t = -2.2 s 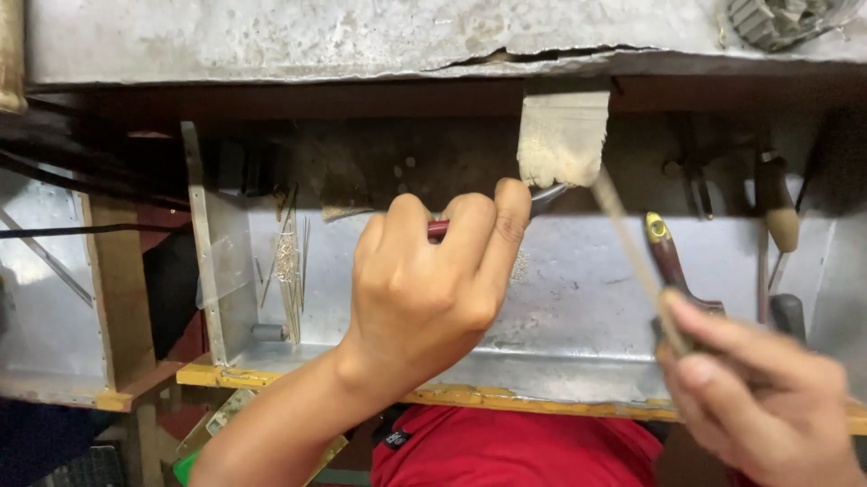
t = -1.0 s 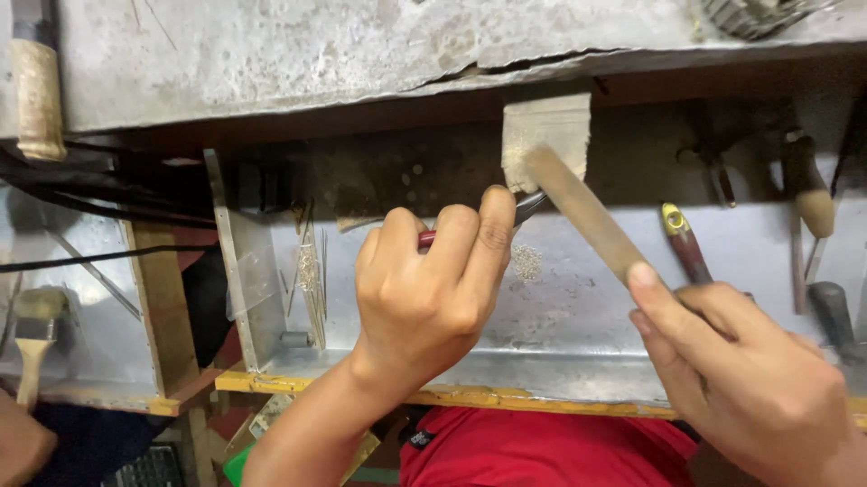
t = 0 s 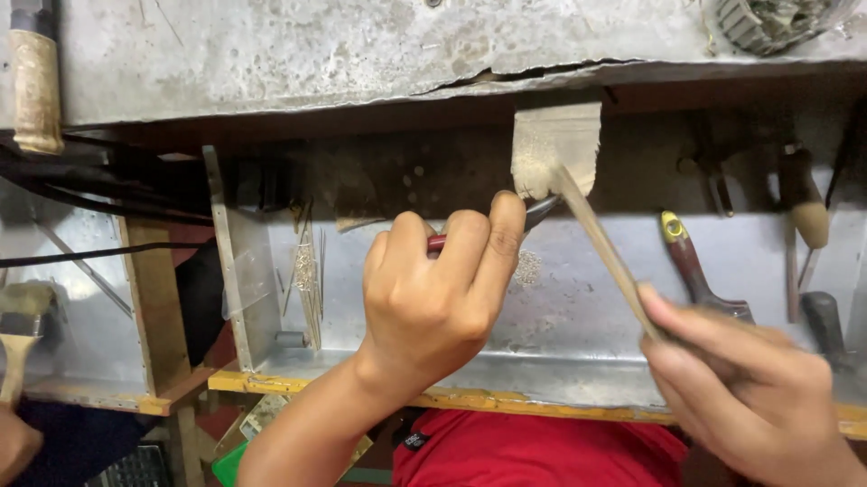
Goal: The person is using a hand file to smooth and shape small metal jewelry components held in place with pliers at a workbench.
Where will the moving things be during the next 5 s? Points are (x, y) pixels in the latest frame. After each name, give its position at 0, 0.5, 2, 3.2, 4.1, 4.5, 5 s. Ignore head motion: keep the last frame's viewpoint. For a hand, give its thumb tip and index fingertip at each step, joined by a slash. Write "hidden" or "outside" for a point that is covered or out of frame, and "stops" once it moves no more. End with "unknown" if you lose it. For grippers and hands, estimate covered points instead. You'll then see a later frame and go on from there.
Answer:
flat hand file with black handle: (639, 306) (686, 296) (536, 307) (668, 245) (723, 272) (719, 270) (711, 281)
red-handled pliers: (477, 233) (390, 283) (338, 283) (478, 342) (520, 350) (511, 354) (507, 358)
tiny metal jewelry piece: hidden hidden hidden (558, 301) (587, 302) (579, 304) (580, 318)
left hand: (478, 212)/(501, 200) (422, 279)/(406, 256) (347, 263)/(340, 248) (478, 329)/(502, 300) (520, 349)/(562, 301) (511, 351)/(553, 303) (501, 355)/(555, 306)
right hand: (653, 355)/(650, 289) (703, 351)/(702, 304) (517, 295)/(508, 293) (581, 293)/(570, 288) (590, 305)/(594, 295) (574, 315)/(588, 297) (574, 319)/(565, 309)

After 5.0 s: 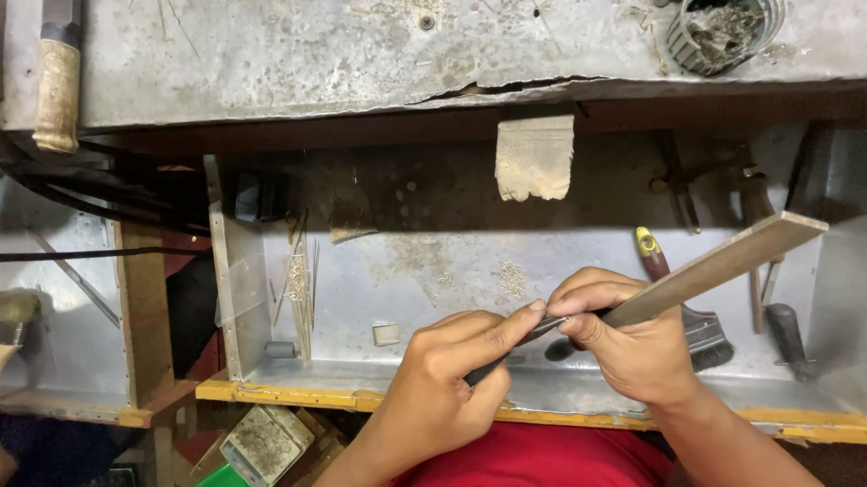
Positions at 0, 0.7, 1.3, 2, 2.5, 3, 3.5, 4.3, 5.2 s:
flat hand file with black handle: (684, 283) (642, 261) (607, 280) (607, 299) (614, 302) (616, 306) (602, 250) (621, 255) (616, 287)
red-handled pliers: (499, 357) (486, 305) (468, 236) (464, 230) (462, 226) (462, 224) (463, 225) (473, 225) (477, 225)
tiny metal jewelry piece: (566, 319) (550, 265) (538, 204) (529, 203) (531, 200) (533, 199) (537, 198) (543, 200) (544, 201)
left hand: (493, 357)/(543, 306) (514, 306)/(519, 256) (500, 239)/(493, 198) (487, 223)/(490, 198) (486, 204)/(487, 194) (481, 201)/(489, 192) (477, 193)/(489, 191) (486, 195)/(495, 192) (515, 224)/(497, 195)
right hand: (561, 321)/(553, 312) (612, 307)/(608, 255) (623, 312)/(618, 276) (621, 334)/(625, 295) (625, 332)/(631, 298) (628, 334)/(633, 299) (620, 284)/(611, 250) (643, 301)/(620, 242) (653, 333)/(623, 273)

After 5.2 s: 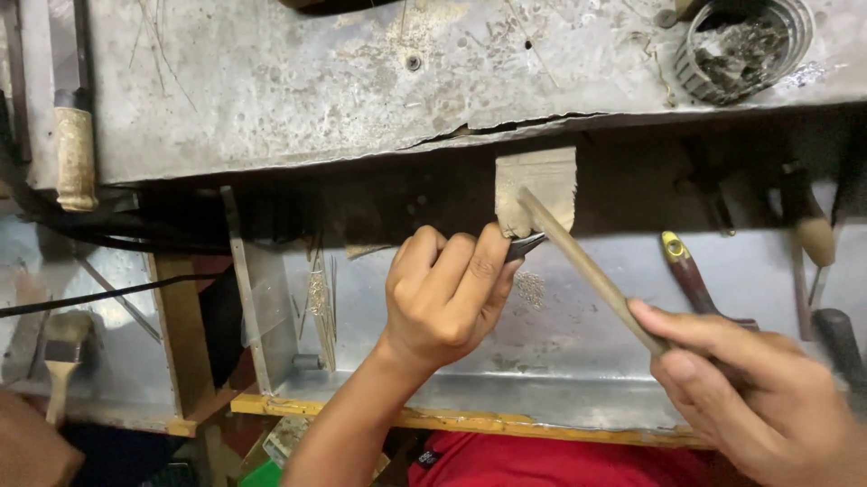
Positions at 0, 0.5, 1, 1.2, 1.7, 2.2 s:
flat hand file with black handle: (631, 314) (747, 305) (704, 283) (696, 282) (665, 288) (643, 347)
red-handled pliers: (477, 262) (491, 298) (536, 358) (536, 358) (475, 286) (468, 263)
tiny metal jewelry piece: (546, 235) (560, 257) (611, 322) (609, 323) (545, 249) (547, 239)
left hand: (515, 263)/(497, 228) (523, 290)/(529, 255) (565, 353)/(582, 304) (564, 352)/(582, 304) (511, 290)/(496, 250) (509, 274)/(489, 238)
right hand: (671, 364)/(638, 298) (664, 357)/(651, 316) (618, 323)/(602, 311) (613, 323)/(595, 314) (680, 354)/(679, 262) (678, 402)/(643, 330)

